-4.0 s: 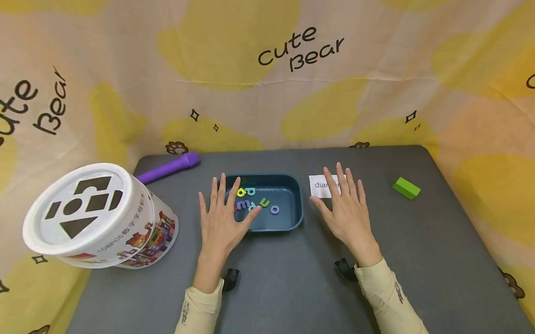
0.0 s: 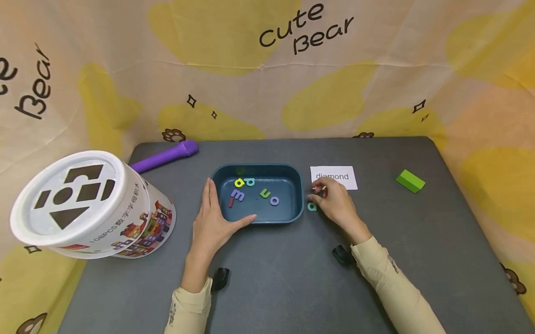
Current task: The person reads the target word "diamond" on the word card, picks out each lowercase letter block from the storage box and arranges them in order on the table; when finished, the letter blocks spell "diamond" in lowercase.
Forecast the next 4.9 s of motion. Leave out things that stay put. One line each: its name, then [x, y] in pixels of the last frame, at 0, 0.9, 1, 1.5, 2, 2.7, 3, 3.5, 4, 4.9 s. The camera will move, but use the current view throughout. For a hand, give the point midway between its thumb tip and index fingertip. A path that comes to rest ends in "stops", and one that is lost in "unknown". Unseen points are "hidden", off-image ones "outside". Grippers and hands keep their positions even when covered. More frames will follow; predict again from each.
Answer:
red letter i: [231, 202] [231, 202] [231, 202] [239, 209] [242, 199] [300, 185] [324, 184] [326, 196] [324, 203] [321, 204]
right hand: [306, 192] [231, 203] [228, 205] [236, 209] [240, 198] [296, 187] [319, 188] [324, 196] [320, 204] [318, 206]

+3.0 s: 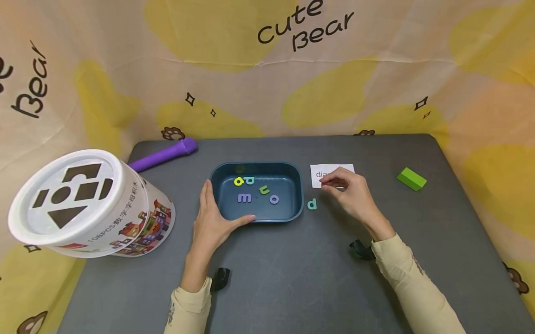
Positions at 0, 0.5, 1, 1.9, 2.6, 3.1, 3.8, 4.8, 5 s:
red letter i: [324, 183] [325, 194] [323, 201] stops
yellow letter a: [238, 181] [238, 181] [238, 181] [238, 181] [238, 181] [238, 181] [239, 181] [256, 193] [267, 189]
right hand: [318, 187] [323, 195] [320, 203] [318, 205] [286, 192] [247, 196] [235, 191] [251, 194] [261, 191]

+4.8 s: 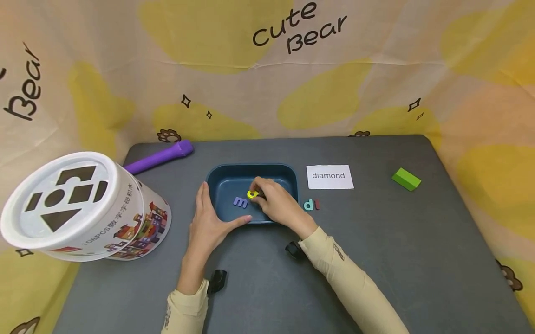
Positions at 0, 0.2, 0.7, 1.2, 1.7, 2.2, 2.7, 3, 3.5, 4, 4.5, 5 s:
yellow letter a: [252, 194] [263, 190] [319, 185] [325, 202] stops
purple letter m: [240, 202] [240, 202] [240, 202] [240, 202] [240, 202] [240, 202] [240, 202] [240, 202] [239, 201] [241, 203] [270, 193] [327, 185]
right hand: [247, 196] [257, 193] [313, 190] [320, 205] [319, 207] [306, 195] [261, 201] [241, 200] [236, 203] [239, 204] [270, 196] [327, 189]

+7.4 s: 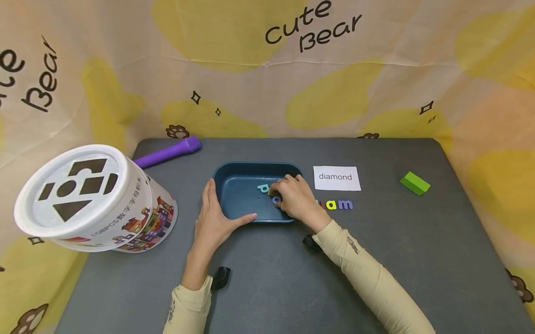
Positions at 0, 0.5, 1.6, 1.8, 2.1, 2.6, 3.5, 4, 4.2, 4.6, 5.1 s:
purple letter o: [277, 199] [282, 190] [360, 204] stops
green letter n: [272, 192] [272, 192] [272, 192] [272, 192] [272, 192] [272, 192] [273, 192] [311, 188] [332, 181] [371, 178] [373, 195]
right hand: [268, 199] [279, 193] [355, 205] [353, 205] [334, 193] [273, 190] [267, 196] [302, 192] [326, 184] [361, 179] [370, 194]

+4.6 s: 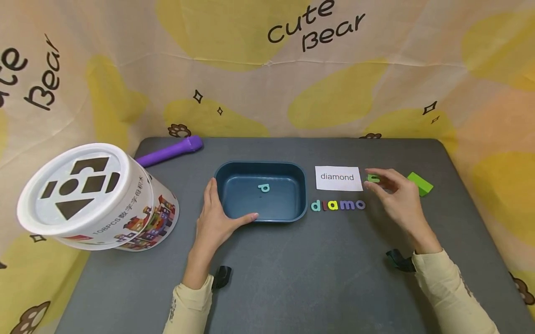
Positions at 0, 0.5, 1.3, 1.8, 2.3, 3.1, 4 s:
green letter n: [373, 178] [375, 196] [370, 204] stops
teal letter d: [264, 187] [264, 187] [264, 187] [264, 187] [264, 187] [268, 193] [386, 188]
right hand: [363, 179] [372, 194] [369, 198] [319, 182] [259, 191] [263, 194] [381, 184]

